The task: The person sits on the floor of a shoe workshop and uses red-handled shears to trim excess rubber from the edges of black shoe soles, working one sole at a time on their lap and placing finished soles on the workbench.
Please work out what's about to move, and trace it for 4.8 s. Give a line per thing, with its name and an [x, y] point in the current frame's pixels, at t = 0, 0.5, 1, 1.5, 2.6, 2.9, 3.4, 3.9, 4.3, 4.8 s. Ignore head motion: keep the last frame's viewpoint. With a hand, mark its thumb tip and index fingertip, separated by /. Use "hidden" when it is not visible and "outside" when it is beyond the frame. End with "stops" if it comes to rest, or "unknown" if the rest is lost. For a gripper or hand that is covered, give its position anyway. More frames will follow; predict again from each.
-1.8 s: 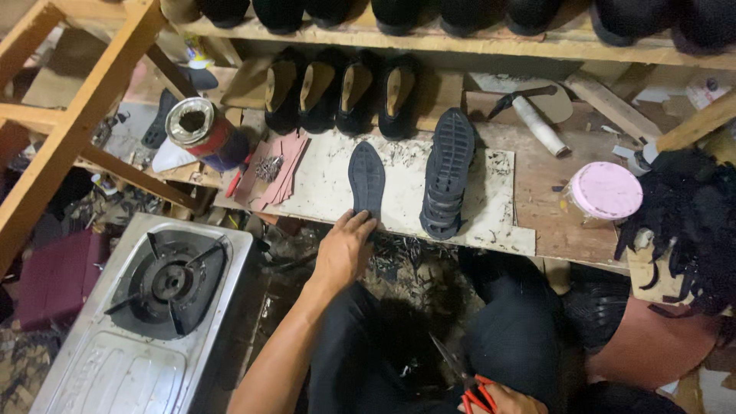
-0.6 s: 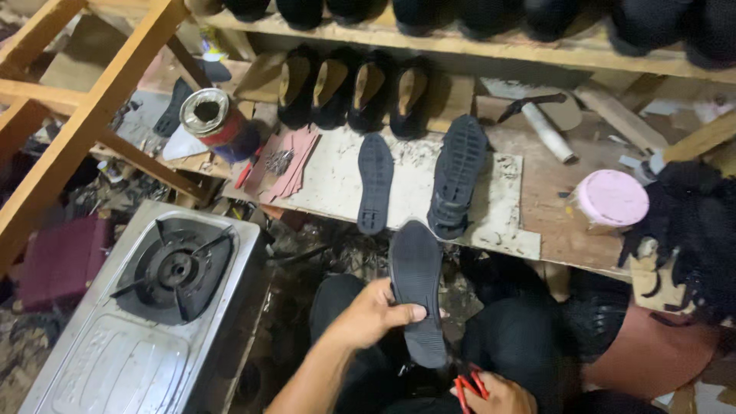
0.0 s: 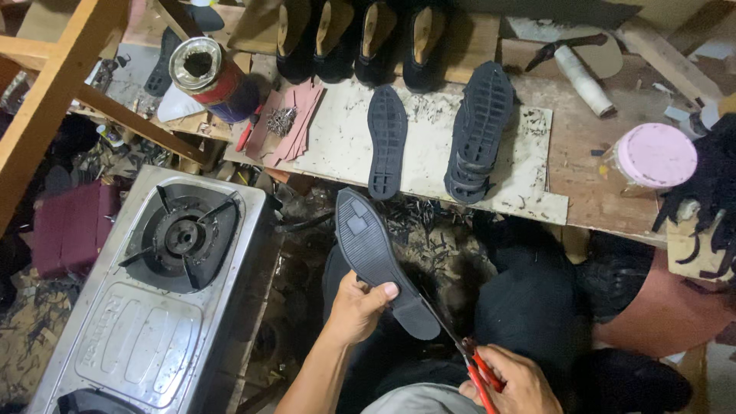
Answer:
red-handled shears: [469, 354] [462, 366] [456, 368] [464, 343] [455, 344] [447, 333] [458, 339] [455, 340] [458, 339] [470, 354]
black rubber shoe sole: [385, 265] [392, 279] [395, 287] [397, 295] [403, 311] [407, 316] [404, 315] [404, 321] [406, 326] [400, 327]
left hand: [394, 290]/[394, 269] [402, 303]/[402, 283] [408, 309]/[408, 287] [383, 282]/[378, 252] [389, 304]/[394, 285] [400, 315]/[408, 292] [394, 314]/[403, 302] [397, 318]/[403, 312] [400, 322]/[406, 319] [397, 326]/[402, 322]
right hand: [461, 384]/[467, 356] [462, 389]/[458, 368] [449, 385]/[449, 368] [450, 367]/[465, 343] [446, 378]/[463, 345] [434, 369]/[453, 322] [448, 382]/[463, 337] [445, 378]/[458, 337] [449, 383]/[460, 337] [460, 400]/[468, 358]

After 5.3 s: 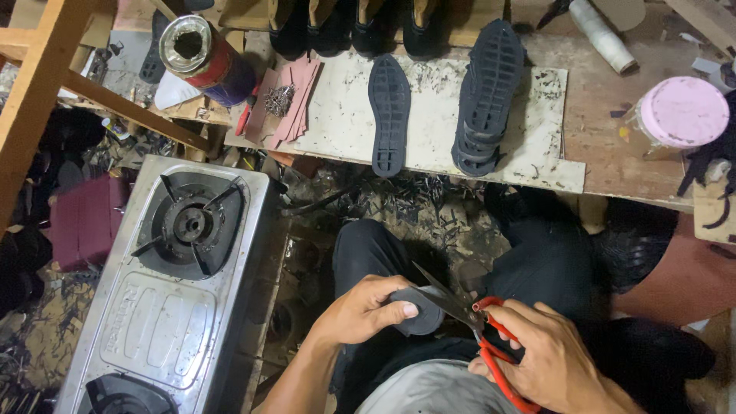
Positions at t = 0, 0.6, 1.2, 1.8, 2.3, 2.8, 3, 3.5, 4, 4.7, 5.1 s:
red-handled shears: [477, 322] [478, 327] [490, 341] [496, 348] [498, 335] [515, 280] [483, 295] [474, 321] [476, 328] stops
black rubber shoe sole: [417, 312] [415, 316] [408, 320] [410, 328] [413, 330] [458, 293] [406, 274] [374, 256] [366, 262] [374, 272] [383, 278]
left hand: [414, 311]/[417, 305] [410, 318]/[412, 311] [403, 326]/[400, 317] [405, 335]/[398, 323] [409, 337]/[402, 325] [425, 336]/[457, 328] [403, 287]/[410, 258] [377, 268]/[369, 239] [373, 273]/[364, 249] [382, 288]/[375, 261] [392, 295]/[389, 269]
right hand: [471, 369]/[481, 307] [473, 375]/[482, 324] [495, 382]/[500, 339] [506, 393]/[509, 347] [503, 381]/[507, 340] [485, 312]/[487, 294] [464, 327]/[474, 307] [464, 364]/[477, 308] [464, 365]/[479, 319] [471, 370]/[480, 327] [464, 373]/[474, 323]

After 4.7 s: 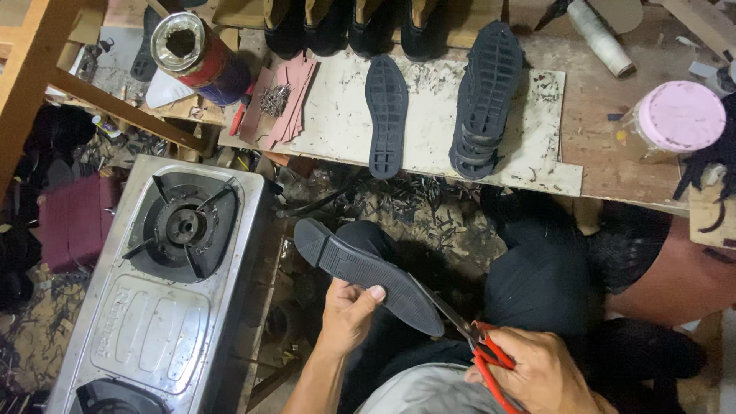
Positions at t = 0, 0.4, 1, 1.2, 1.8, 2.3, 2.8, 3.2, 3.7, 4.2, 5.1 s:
red-handled shears: [474, 337] [470, 334] [470, 343] [470, 339] [467, 342] [461, 340] [458, 321] [460, 327] [471, 314] [474, 322] [500, 321]
black rubber shoe sole: [370, 275] [380, 281] [376, 282] [375, 283] [387, 288] [396, 300] [407, 300] [409, 304] [402, 270] [406, 294] [386, 290]
left hand: [379, 292]/[372, 264] [389, 298]/[386, 272] [378, 291]/[381, 275] [379, 295]/[376, 266] [379, 289]/[388, 271] [395, 294]/[392, 270] [402, 282]/[404, 264] [404, 285]/[406, 266] [385, 262]/[392, 237] [399, 298]/[410, 267] [400, 320]/[389, 240]
right hand: [468, 374]/[477, 331] [461, 377]/[471, 327] [468, 385]/[470, 334] [463, 382]/[471, 330] [460, 379]/[473, 345] [450, 369]/[472, 348] [445, 352]/[460, 319] [451, 352]/[463, 335] [456, 342]/[474, 317] [471, 368]/[479, 316] [494, 353]/[513, 328]

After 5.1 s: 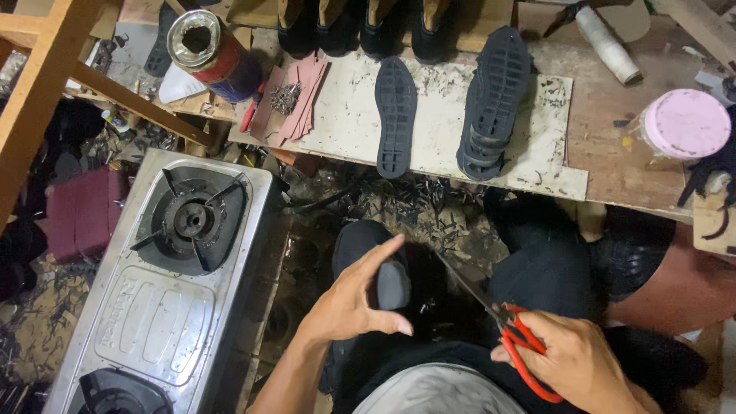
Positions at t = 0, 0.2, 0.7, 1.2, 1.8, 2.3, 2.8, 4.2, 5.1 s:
red-handled shears: [504, 322] [489, 313] [464, 292] [481, 303] [488, 307] [489, 317] [499, 325] [497, 323] [484, 338]
black rubber shoe sole: [392, 286] [385, 295] [403, 314] [383, 316] [382, 324] [389, 112] [395, 111] stops
black rubber shoe sole: [497, 86] [497, 86] [497, 86] [497, 86] [497, 86] [497, 86] [497, 86] [484, 273] [413, 260]
left hand: [405, 317]/[396, 238] [350, 243]/[383, 214] [378, 254]/[420, 266] [385, 258]/[420, 281] [401, 271]/[420, 305] [403, 149]/[364, 131] [412, 163]/[384, 139] [472, 277]/[481, 245] [420, 284]/[419, 260]
right hand: [497, 354]/[516, 329] [482, 341]/[494, 306] [455, 331]/[480, 295] [488, 339]/[498, 301] [499, 340]/[505, 304] [488, 348]/[498, 312] [488, 345]/[504, 316] [493, 334]/[510, 317] [471, 358]/[482, 344]

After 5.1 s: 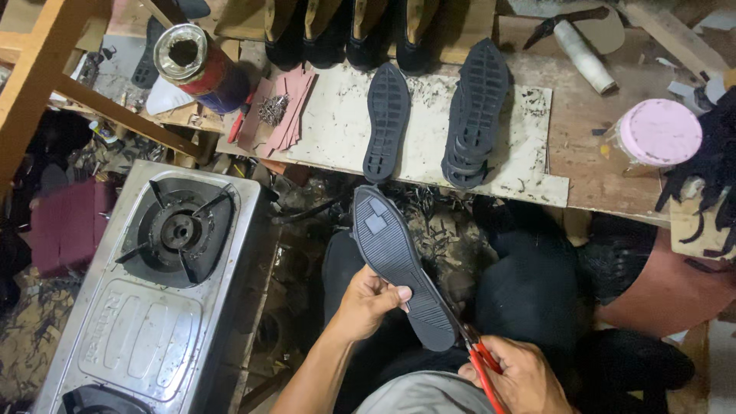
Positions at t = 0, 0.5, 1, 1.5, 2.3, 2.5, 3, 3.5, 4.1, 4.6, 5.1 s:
red-handled shears: [473, 345] [468, 350] [463, 348] [474, 339] [459, 315] [455, 312] [453, 314] [459, 328] [460, 334] [444, 325] [450, 315]
black rubber shoe sole: [401, 268] [393, 273] [411, 281] [419, 289] [407, 286] [408, 289] [407, 291] [406, 295] [402, 295] [401, 299] [410, 307]
left hand: [408, 292]/[407, 267] [395, 279]/[394, 255] [415, 288]/[415, 259] [422, 297]/[424, 271] [398, 281]/[395, 248] [401, 288]/[400, 257] [401, 290]/[400, 259] [396, 294]/[399, 266] [386, 289]/[393, 275] [384, 287]/[388, 274] [397, 300]/[403, 287]
right hand: [460, 365]/[471, 351] [464, 377]/[461, 354] [458, 366]/[459, 359] [473, 362]/[460, 350] [443, 346]/[467, 312] [436, 347]/[462, 309] [436, 351]/[460, 308] [445, 364]/[463, 327] [447, 367]/[469, 339] [431, 362]/[443, 325] [434, 348]/[454, 314]

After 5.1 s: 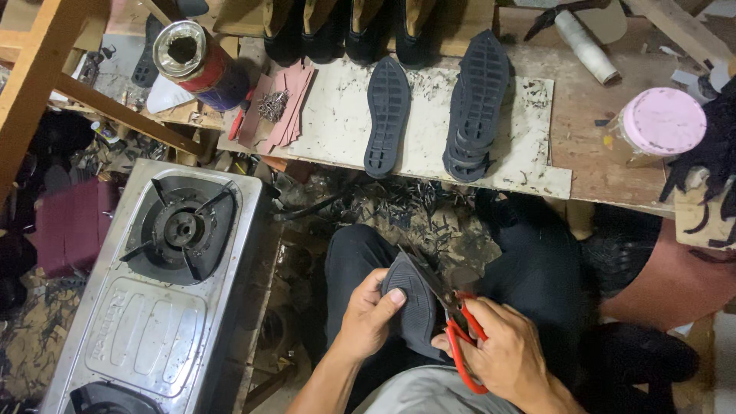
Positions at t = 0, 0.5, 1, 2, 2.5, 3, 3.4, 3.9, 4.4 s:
red-handled shears: [453, 308] [469, 322] [470, 325] [490, 348] [499, 331] [507, 282] [470, 317] [465, 325] [464, 333]
black rubber shoe sole: [413, 301] [401, 306] [402, 311] [403, 323] [408, 328] [452, 293] [360, 252] [364, 260] [365, 264]
left hand: [400, 294]/[406, 282] [393, 301]/[401, 291] [399, 309]/[406, 299] [397, 327]/[404, 313] [403, 336]/[409, 319] [422, 331]/[456, 323] [373, 265]/[365, 241] [370, 272]/[360, 247] [372, 278]/[362, 252]
right hand: [437, 341]/[457, 307] [462, 366]/[474, 321] [464, 372]/[471, 320] [494, 393]/[501, 355] [502, 373]/[514, 342] [475, 317]/[479, 295] [464, 356]/[473, 310] [456, 367]/[465, 308] [453, 371]/[469, 327]

